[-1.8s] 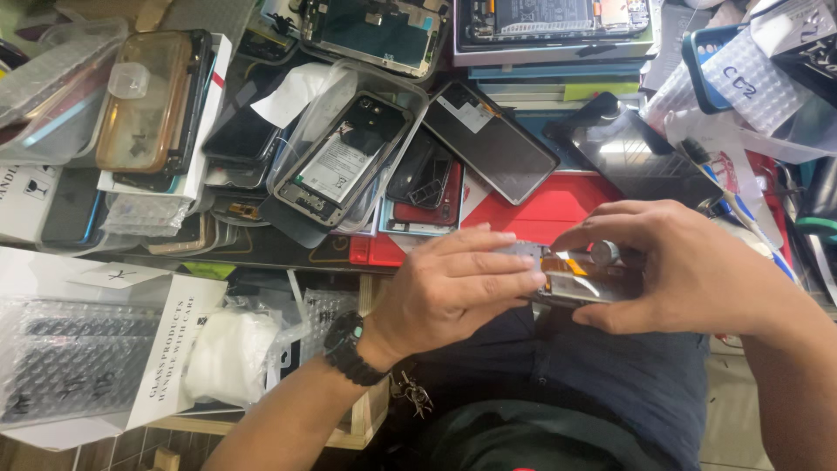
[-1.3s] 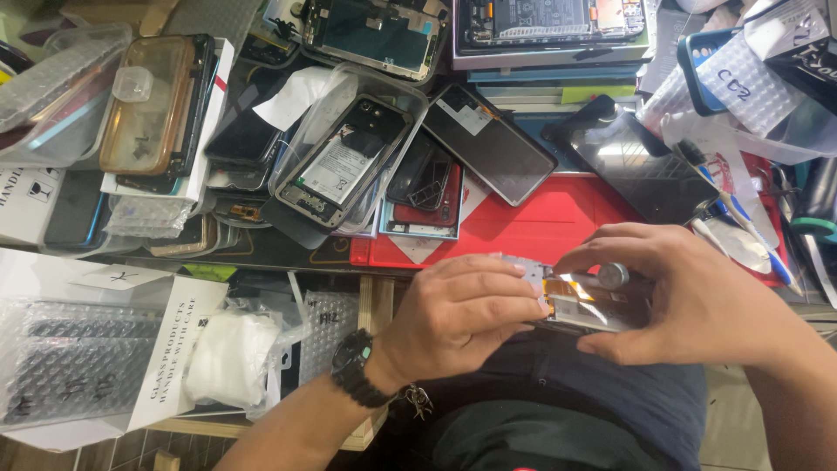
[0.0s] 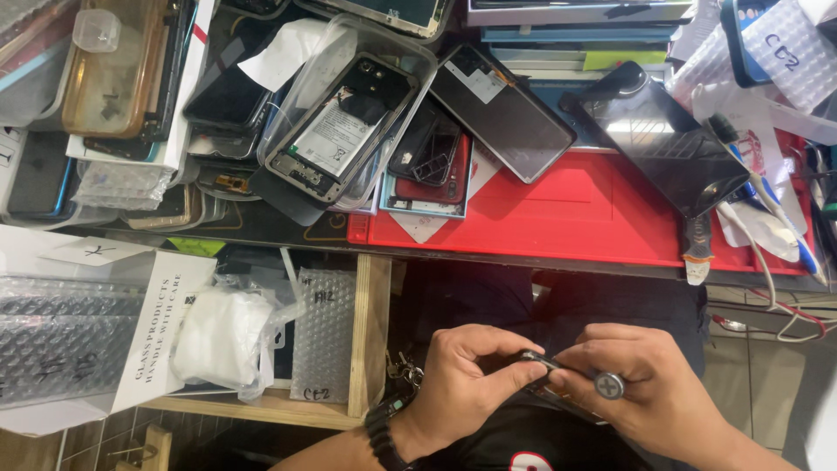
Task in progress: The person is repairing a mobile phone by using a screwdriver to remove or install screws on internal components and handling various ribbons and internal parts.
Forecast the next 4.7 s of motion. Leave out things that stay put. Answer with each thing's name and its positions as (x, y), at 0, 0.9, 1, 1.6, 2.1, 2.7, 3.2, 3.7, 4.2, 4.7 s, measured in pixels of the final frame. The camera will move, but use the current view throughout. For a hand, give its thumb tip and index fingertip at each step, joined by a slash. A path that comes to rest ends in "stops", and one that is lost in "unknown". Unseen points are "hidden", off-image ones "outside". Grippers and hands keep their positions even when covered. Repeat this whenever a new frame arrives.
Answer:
opened phone with white battery and orange ribbon: (544, 364) (567, 369) (570, 370) (573, 359) (532, 325) (547, 235) (547, 223) (546, 222) (564, 225) (564, 225)
dark precision screwdriver with silver cap: (591, 378) (655, 377) (633, 374) (657, 335) (581, 373) (585, 230) (584, 207) (575, 205) (587, 184) (454, 186)
left hand: (544, 367)/(543, 351) (552, 359)/(551, 342) (553, 355)/(551, 339) (535, 328)/(546, 318) (511, 312)/(518, 308) (470, 284)/(449, 249) (420, 189)/(420, 196) (419, 171)/(420, 167) (410, 216)/(405, 226) (407, 224)/(392, 193)
right hand: (550, 385)/(555, 375) (592, 370)/(596, 357) (596, 370)/(602, 354) (608, 322)/(603, 321) (528, 381)/(573, 303) (580, 282)/(570, 196) (582, 269)/(571, 186) (575, 271)/(577, 182) (584, 206)/(589, 165) (462, 201)/(461, 172)

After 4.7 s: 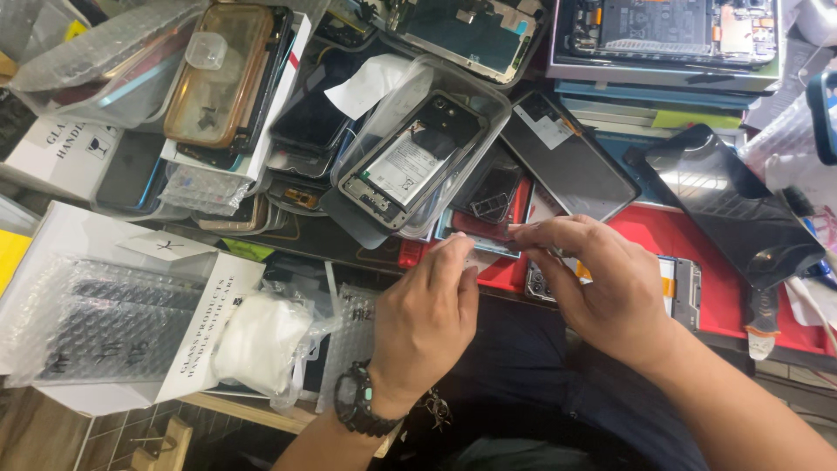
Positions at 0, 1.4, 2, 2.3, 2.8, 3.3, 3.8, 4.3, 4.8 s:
dark precision screwdriver with silver cap: (526, 241) outside (794, 322) (807, 328) (784, 327) (680, 402) (684, 407) (700, 433) outside
left hand: (471, 268)/(464, 238) (595, 313)/(585, 303) (604, 334)/(608, 256) (581, 325)/(575, 251) (567, 319)/(563, 253) (607, 377)/(610, 360) (615, 399)/(619, 386) (623, 426)/(620, 416) (625, 426)/(600, 407)
right hand: (530, 255)/(536, 230) (798, 290)/outside (744, 329)/outside (752, 334)/outside (744, 331)/(829, 289) (642, 404)/(726, 374) (649, 420)/(747, 390) (664, 443)/(803, 390) outside

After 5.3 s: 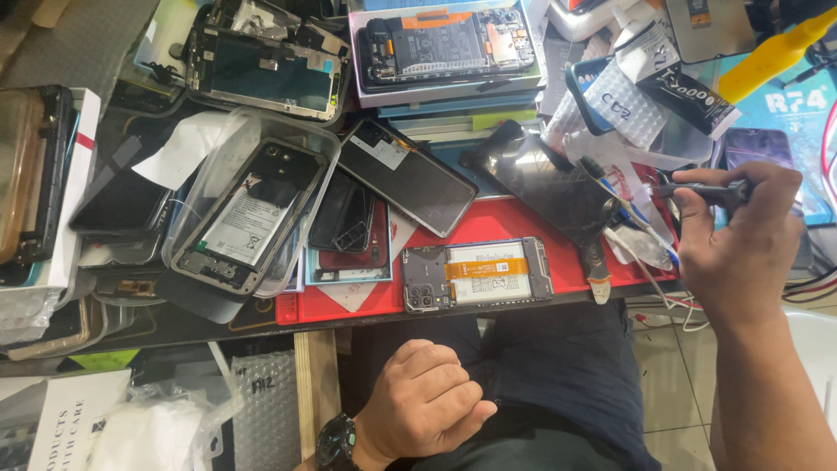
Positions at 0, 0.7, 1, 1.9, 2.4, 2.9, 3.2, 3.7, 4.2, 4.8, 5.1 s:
dark precision screwdriver with silver cap: (698, 191) (700, 188) (697, 191) (419, 251) (381, 265) (384, 259) (380, 257) (388, 251) stops
left hand: (495, 403)/(474, 393) (493, 402)/(472, 393) (491, 403)/(468, 394) (357, 318)/(345, 322) (338, 298)/(318, 291) (353, 292)/(329, 267) (354, 279)/(340, 267) stops
right hand: (683, 184)/(735, 182) (686, 183)/(737, 180) (689, 193)/(739, 190) (410, 268)/(435, 215) (379, 279)/(383, 237) (384, 268)/(392, 225) (377, 267)/(387, 221) (379, 263)/(393, 213) (382, 263)/(391, 214) (380, 263)/(392, 216) (382, 263)/(395, 204)

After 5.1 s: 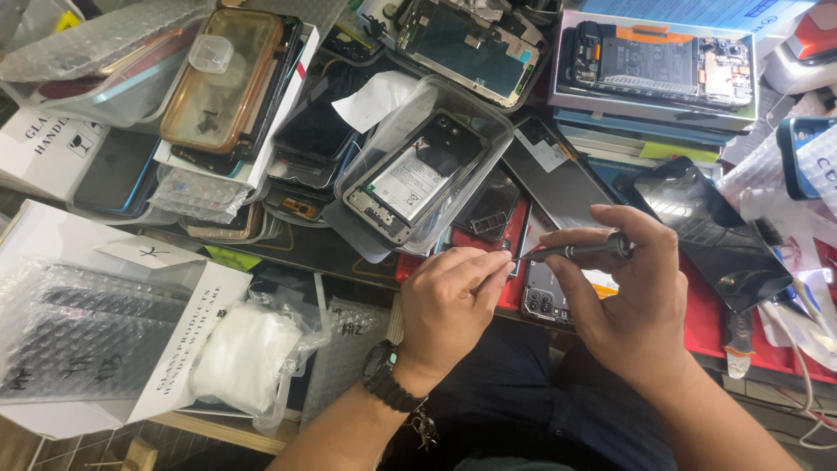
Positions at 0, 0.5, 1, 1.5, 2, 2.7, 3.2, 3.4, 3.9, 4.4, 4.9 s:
dark precision screwdriver with silver cap: (575, 251) (634, 255) (630, 259) (607, 253) (609, 245) (594, 261) (587, 263) (587, 262) (671, 247) (617, 288) (617, 282)
left hand: (506, 266)/(504, 255) (508, 266)/(506, 256) (509, 266)/(508, 256) (508, 267)/(509, 254) (518, 273)/(515, 262) (553, 323)/(567, 311) (553, 322)/(563, 310) (550, 324)/(564, 312) (559, 309)/(561, 301) (551, 293)/(547, 283) (551, 292)/(547, 282)
right hand: (554, 261)/(606, 210) (606, 257)/(661, 219) (613, 266)/(655, 223) (619, 254)/(629, 191) (620, 242)/(640, 188) (603, 235)/(624, 199) (591, 238)/(602, 202) (599, 239)/(608, 211) (633, 263)/(728, 212) (591, 300)/(672, 250) (591, 295)/(670, 250)

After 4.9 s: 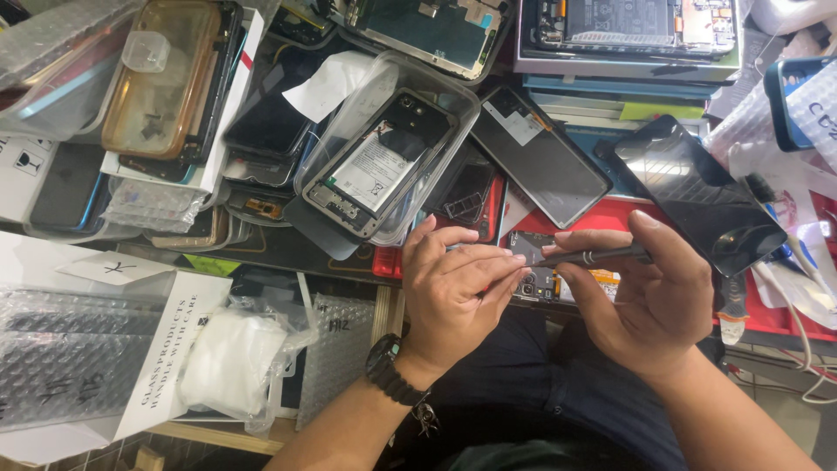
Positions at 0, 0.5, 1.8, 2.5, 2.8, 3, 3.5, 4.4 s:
dark precision screwdriver with silver cap: (588, 256) (595, 251) (563, 245) (568, 240) (570, 240) (573, 237) (589, 239) (595, 270)
left hand: (527, 271)/(521, 261) (525, 268)/(517, 256) (513, 259)/(510, 249) (534, 282)/(539, 279) (535, 285)/(543, 279) (539, 278)/(539, 266) (537, 275)/(537, 269) (537, 278)/(531, 268)
right hand: (566, 271)/(639, 218) (579, 262)/(655, 212) (563, 226)/(571, 190) (577, 233)/(582, 185) (579, 236)/(582, 197) (563, 234)/(581, 199) (575, 242)/(613, 188) (573, 276)/(637, 229)

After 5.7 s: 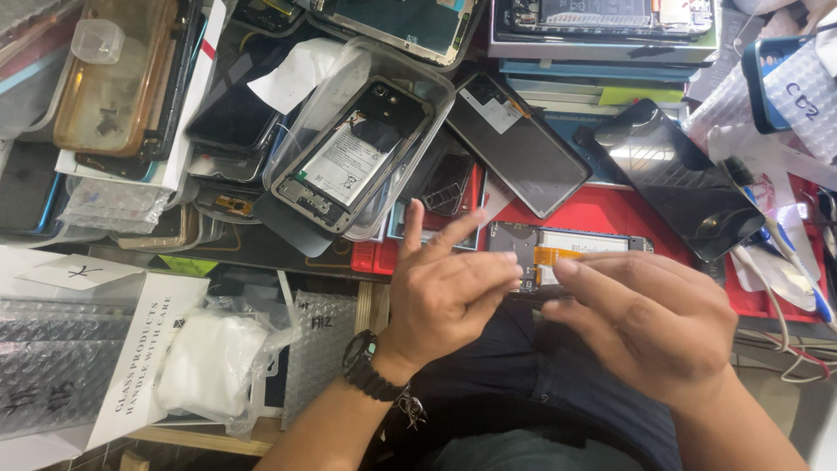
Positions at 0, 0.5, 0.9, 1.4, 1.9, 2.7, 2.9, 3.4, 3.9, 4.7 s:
dark precision screwdriver with silver cap: (548, 293) (553, 283) (553, 286) (545, 290) (569, 272) (545, 261) (542, 261) (528, 242) (513, 246) (499, 244)
left hand: (516, 283)/(518, 273) (519, 297)/(526, 293) (520, 297)/(526, 293) (522, 297)/(524, 293) (504, 271)/(498, 265) (500, 270)/(490, 266) (499, 268)/(488, 264) (520, 325)/(469, 230) (440, 252)/(439, 234) (501, 304)/(487, 242)
right hand: (548, 299)/(563, 258) (556, 291)/(570, 242) (548, 288)/(563, 242) (553, 290)/(562, 270) (552, 285)/(607, 226) (529, 269)/(575, 214) (524, 266)/(573, 211) (509, 249)/(533, 201) (497, 254)/(498, 204) (500, 256)/(494, 209)

